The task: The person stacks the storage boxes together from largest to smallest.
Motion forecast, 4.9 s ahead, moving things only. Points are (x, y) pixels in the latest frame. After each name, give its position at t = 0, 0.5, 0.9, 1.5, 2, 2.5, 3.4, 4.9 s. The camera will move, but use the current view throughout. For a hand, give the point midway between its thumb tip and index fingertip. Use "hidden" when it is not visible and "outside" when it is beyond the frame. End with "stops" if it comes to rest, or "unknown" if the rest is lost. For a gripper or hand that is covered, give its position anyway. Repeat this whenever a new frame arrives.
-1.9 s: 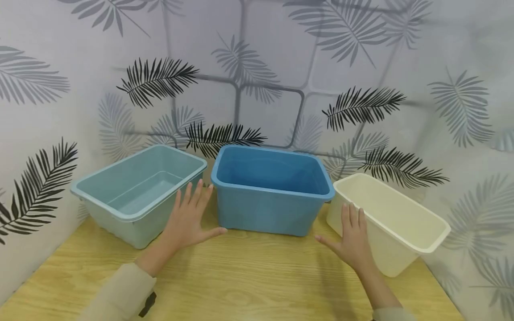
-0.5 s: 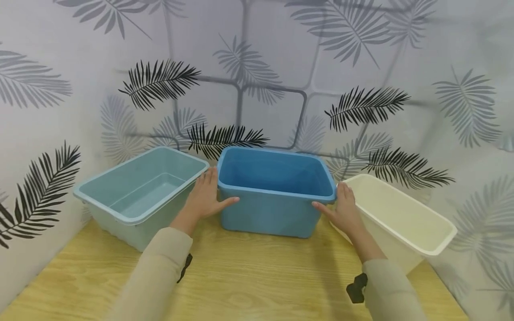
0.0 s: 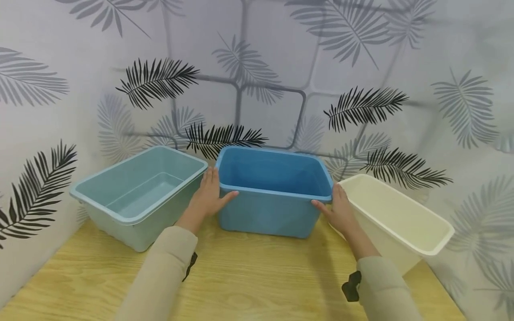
large blue plastic box: (272, 191) (272, 191) (272, 193) (272, 195) (273, 197) (273, 200) (273, 204) (275, 212)

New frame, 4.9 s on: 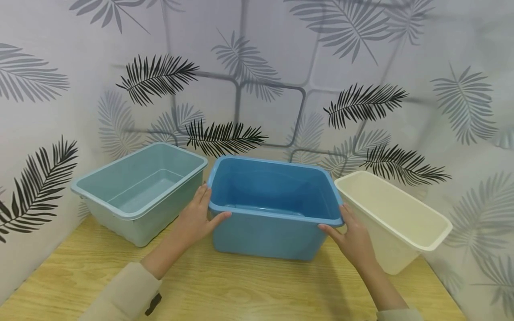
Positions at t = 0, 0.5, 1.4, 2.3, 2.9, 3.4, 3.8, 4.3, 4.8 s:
large blue plastic box: (274, 208) (275, 212) (276, 217) stops
left hand: (224, 198) (223, 203) (223, 209) (221, 211) (201, 209) (182, 207) (168, 208) (156, 209) (154, 214)
right hand: (325, 211) (328, 217) (331, 223) (329, 222) (278, 216) (237, 214) (201, 219) (174, 223) (175, 217)

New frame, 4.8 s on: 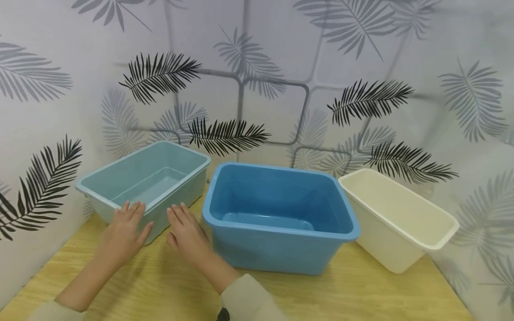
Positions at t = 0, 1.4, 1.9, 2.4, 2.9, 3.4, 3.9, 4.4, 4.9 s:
pale teal plastic box: (145, 188) (143, 192) (143, 193) (144, 195) (145, 199) (147, 196) (143, 199) (140, 203) (138, 204)
left hand: (158, 212) (152, 216) (147, 218) (140, 218) (130, 217) (149, 219) (137, 219) (125, 218) (119, 221)
right hand: (178, 215) (166, 211) (169, 210) (165, 216) (164, 218) (185, 208) (179, 211) (171, 217) (179, 213)

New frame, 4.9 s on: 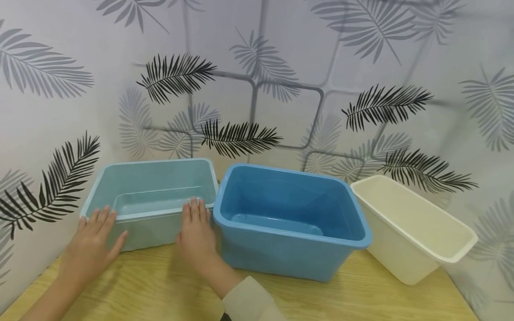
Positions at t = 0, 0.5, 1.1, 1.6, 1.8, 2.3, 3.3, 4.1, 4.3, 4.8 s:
pale teal plastic box: (153, 203) (151, 204) (151, 206) (150, 208) (148, 210) (141, 204) (142, 159) (183, 153) (197, 154) (228, 158)
left hand: (133, 219) (129, 218) (127, 217) (122, 222) (115, 225) (102, 217) (92, 166) (137, 161) (153, 162) (188, 165)
right hand: (190, 213) (195, 216) (196, 214) (201, 218) (199, 221) (194, 216) (208, 175) (236, 165) (248, 167) (278, 172)

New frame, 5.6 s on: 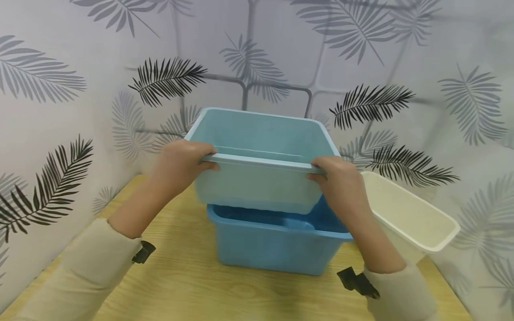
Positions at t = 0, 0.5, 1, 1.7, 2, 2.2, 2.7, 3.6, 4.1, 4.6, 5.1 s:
pale teal plastic box: (260, 160) (279, 164) (289, 171) (286, 181) (285, 184) (285, 187) (283, 192) (279, 199) stops
left hand: (220, 166) (241, 169) (251, 176) (251, 188) (250, 193) (250, 196) (251, 202) (250, 210) (249, 212) (250, 218) (261, 213)
right hand: (306, 171) (325, 174) (335, 183) (332, 195) (330, 200) (330, 203) (328, 209) (322, 218) (321, 220) stops

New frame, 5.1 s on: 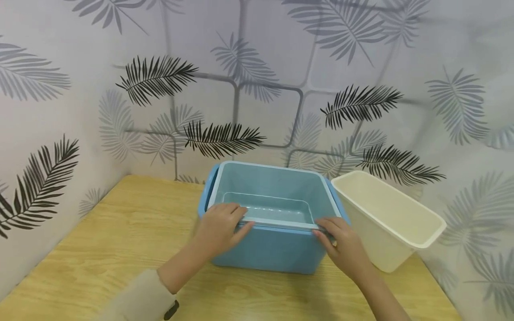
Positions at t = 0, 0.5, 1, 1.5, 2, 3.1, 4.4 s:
small cream plastic box: (385, 218) (385, 218) (385, 218) (385, 218) (385, 218) (394, 220) (398, 225)
left hand: (253, 214) (294, 223) (328, 229) (362, 243) (375, 247) (365, 243) (364, 240)
right hand: (311, 222) (331, 224) (362, 232) (374, 236) (380, 238) (395, 244) (399, 245)

